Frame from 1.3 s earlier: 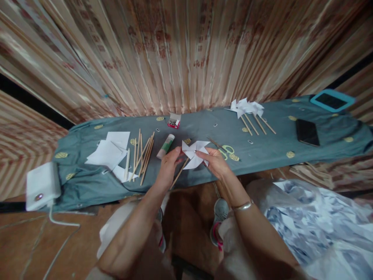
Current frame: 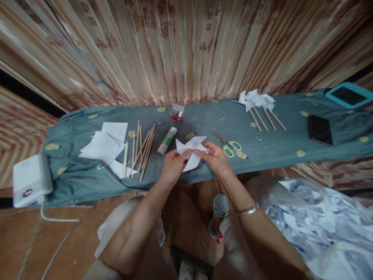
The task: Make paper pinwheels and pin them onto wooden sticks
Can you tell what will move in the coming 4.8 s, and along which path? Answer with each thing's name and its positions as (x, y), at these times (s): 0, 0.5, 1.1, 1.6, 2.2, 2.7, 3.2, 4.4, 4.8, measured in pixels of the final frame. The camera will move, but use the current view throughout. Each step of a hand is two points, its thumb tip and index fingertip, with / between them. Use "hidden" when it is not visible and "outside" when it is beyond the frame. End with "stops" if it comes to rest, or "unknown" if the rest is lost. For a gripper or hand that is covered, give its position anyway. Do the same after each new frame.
white paper pinwheel: (192, 151) (191, 149) (189, 148) (188, 145) (189, 146) (190, 147) (193, 149) (193, 148) (184, 143)
left hand: (196, 150)/(191, 153) (196, 147)/(191, 151) (193, 147)/(190, 150) (189, 145)/(186, 146) (190, 144)/(187, 146) (193, 146)/(190, 147) (198, 149)/(195, 150) (195, 150)/(194, 150) (185, 145)/(183, 144)
right hand: (195, 151)/(197, 147) (194, 149)/(204, 140) (194, 150)/(192, 149) (203, 146)/(203, 147) (204, 147)/(203, 143) (197, 153)/(198, 153) (197, 152)/(197, 153) (197, 151)/(198, 153) (218, 140)/(215, 139)

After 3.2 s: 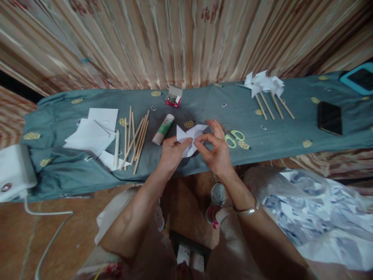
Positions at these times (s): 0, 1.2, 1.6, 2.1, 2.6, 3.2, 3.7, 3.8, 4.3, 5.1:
white paper pinwheel: (191, 139) (191, 138) (180, 132) (182, 135) (182, 135) (184, 134) (198, 136) (199, 136) (198, 139) (198, 140)
small metal thumbtack: (194, 141) (194, 141) hidden hidden hidden hidden hidden hidden (201, 140) (202, 141)
left hand: (196, 139)/(193, 140) (194, 140)/(192, 140) (182, 134)/(180, 133) (184, 137)/(181, 135) (183, 137)/(181, 136) (184, 136)/(184, 134) (200, 139)/(199, 138) (203, 140)/(201, 139) stops
right hand: (195, 142)/(196, 144) (196, 141)/(196, 143) (220, 129)/(216, 128) (209, 135)/(204, 136) (210, 136)/(207, 137) (209, 135)/(207, 137) (204, 144)/(204, 145) stops

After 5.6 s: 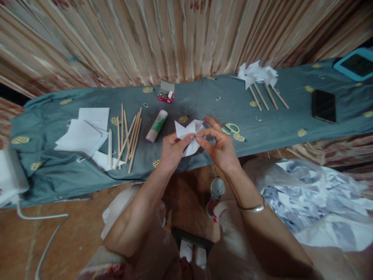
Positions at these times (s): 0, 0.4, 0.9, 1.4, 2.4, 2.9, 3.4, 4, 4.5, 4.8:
left hand: (197, 135)/(194, 136) (198, 137)/(194, 136) (199, 138)/(195, 136) (199, 138)/(195, 139) (197, 138)/(194, 138) (196, 138)/(193, 139) (197, 138)/(192, 137) (194, 139)/(190, 135) (195, 139)/(190, 137) (184, 131)/(185, 131)
right hand: (195, 138)/(197, 139) (195, 139)/(197, 137) (196, 138)/(205, 123) (195, 138)/(201, 125) (194, 138)/(202, 126) (194, 138)/(202, 127) (193, 138)/(199, 129) (191, 140)/(198, 129) (191, 140)/(197, 131) (197, 136)/(203, 129)

